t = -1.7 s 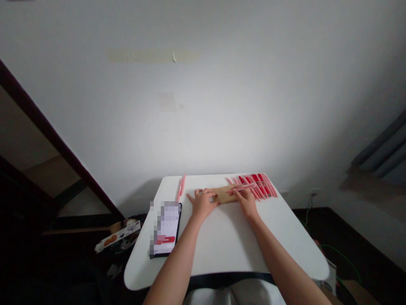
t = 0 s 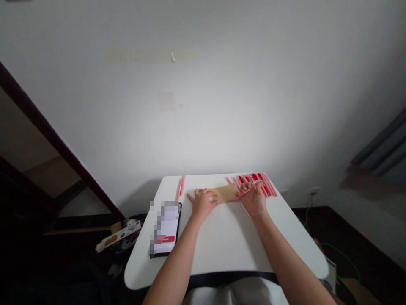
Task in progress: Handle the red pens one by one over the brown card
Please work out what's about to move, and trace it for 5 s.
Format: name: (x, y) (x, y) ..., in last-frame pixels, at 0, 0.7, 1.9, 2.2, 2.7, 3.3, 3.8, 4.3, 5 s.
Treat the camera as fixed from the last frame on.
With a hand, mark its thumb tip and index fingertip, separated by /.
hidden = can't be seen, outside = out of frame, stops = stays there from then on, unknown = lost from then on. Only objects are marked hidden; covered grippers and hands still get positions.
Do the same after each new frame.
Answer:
red pen: (249, 189) (250, 177) hidden hidden hidden hidden hidden hidden hidden
brown card: (225, 193) (218, 188) (216, 184) stops
red pen: (183, 185) (183, 185) (183, 185) (183, 185) (183, 185) (183, 184) (187, 182) (192, 182) (209, 182)
left hand: (218, 202)/(217, 197) (211, 197)/(213, 192) (215, 195)/(215, 190) (208, 191)/(208, 187) (202, 191)/(194, 184) (201, 190)/(193, 186) (199, 190)/(193, 186) (192, 190)/(193, 188) (203, 189)/(206, 186)
right hand: (261, 180)/(247, 189) (250, 181)/(250, 176) (244, 186)/(244, 185) (244, 186)/(243, 185) (244, 187)/(243, 186) (245, 187)/(244, 186) (244, 188)/(243, 187) (243, 188)/(242, 188) (238, 188)/(236, 186)

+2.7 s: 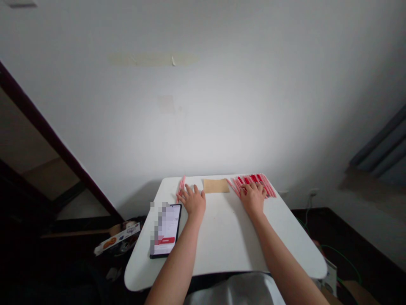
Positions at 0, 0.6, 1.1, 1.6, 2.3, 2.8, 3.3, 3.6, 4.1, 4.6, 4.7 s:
red pen: (183, 186) (184, 185) (188, 184) (192, 184) (209, 184) (221, 192) stops
left hand: (202, 192)/(194, 186) (201, 192)/(193, 187) (199, 191)/(193, 187) (192, 191)/(193, 189) (203, 190)/(206, 187) (216, 194)/(220, 193) (214, 193)/(215, 191) (215, 194)/(215, 192) (212, 194)/(216, 194) (211, 194)/(214, 197) (213, 193)/(215, 193)
right hand: (243, 188)/(243, 187) (244, 188)/(243, 187) (244, 189)/(242, 188) (243, 189)/(242, 189) (238, 190)/(236, 187) (231, 194)/(228, 187) (234, 191)/(231, 189) stops

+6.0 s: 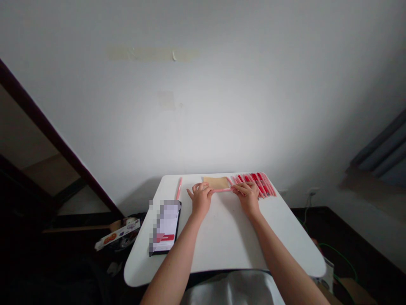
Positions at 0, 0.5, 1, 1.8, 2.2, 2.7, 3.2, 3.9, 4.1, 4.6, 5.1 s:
red pen: (221, 190) (221, 191) (221, 191) (221, 191) (221, 190) (220, 189) (214, 188) (208, 187) stops
left hand: (213, 192)/(214, 192) (214, 193)/(214, 191) (216, 194)/(214, 188) (217, 194)/(216, 189) (214, 191)/(215, 192) (211, 191)/(212, 191) (208, 190)/(210, 190) (208, 188)/(206, 191) (207, 189)/(205, 189) (207, 194)/(205, 191) (212, 194)/(211, 190)

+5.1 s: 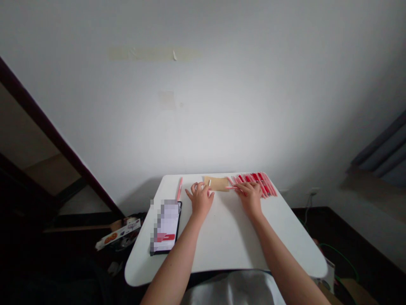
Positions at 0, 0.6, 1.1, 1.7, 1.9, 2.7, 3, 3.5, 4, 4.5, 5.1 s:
translucent red pen barrel: (233, 187) (224, 195) (224, 195) (225, 191) (226, 189) (229, 189) (229, 188) (229, 188) (228, 190) (224, 194) (224, 194)
left hand: (212, 194)/(211, 190) (218, 198)/(219, 196) (218, 198)/(219, 196) (215, 193)/(216, 192) (214, 193)/(214, 193) (212, 196)/(212, 196) (211, 196)/(212, 195) (212, 195)/(212, 195) (214, 195)/(214, 194) (218, 198)/(218, 196) (218, 197)/(218, 197)
right hand: (237, 187)/(235, 186) (231, 193)/(227, 191) (230, 193)/(226, 192) (233, 190)/(230, 188) (234, 189)/(232, 187) (235, 188)/(233, 187) (235, 188)/(233, 187) (235, 188)/(233, 187) (234, 189)/(231, 188) (231, 193)/(228, 191) (231, 192)/(228, 191)

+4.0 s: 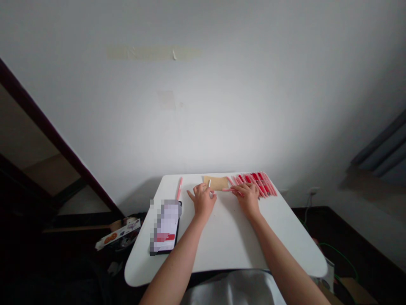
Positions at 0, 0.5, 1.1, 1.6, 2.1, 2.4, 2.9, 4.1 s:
translucent red pen barrel: (228, 190) (224, 194) (224, 194) (226, 191) (228, 191) (228, 191) (228, 194) (223, 199)
right hand: (234, 189)/(231, 188) (231, 192)/(228, 191) (231, 192)/(228, 191) (234, 190)/(231, 189) (234, 190)/(231, 189) (235, 190)/(232, 189) (233, 193)/(230, 192) (225, 197)/(221, 194)

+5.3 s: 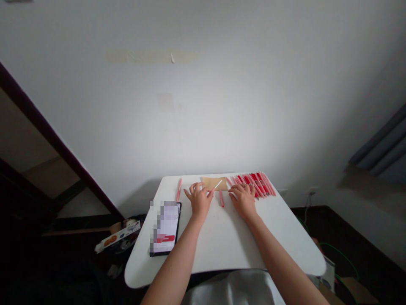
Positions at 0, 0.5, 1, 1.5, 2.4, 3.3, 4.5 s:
red pen: (213, 190) (217, 192) (217, 192) (212, 189) (210, 189) (202, 190) (206, 191)
white pen refill: (218, 184) (221, 188) (225, 192) stops
left hand: (213, 191)/(211, 193) (218, 195)/(216, 195) (216, 193)/(215, 193) (211, 191)/(210, 190) (208, 189)/(207, 188) (202, 191)/(201, 193) (211, 193)/(209, 188)

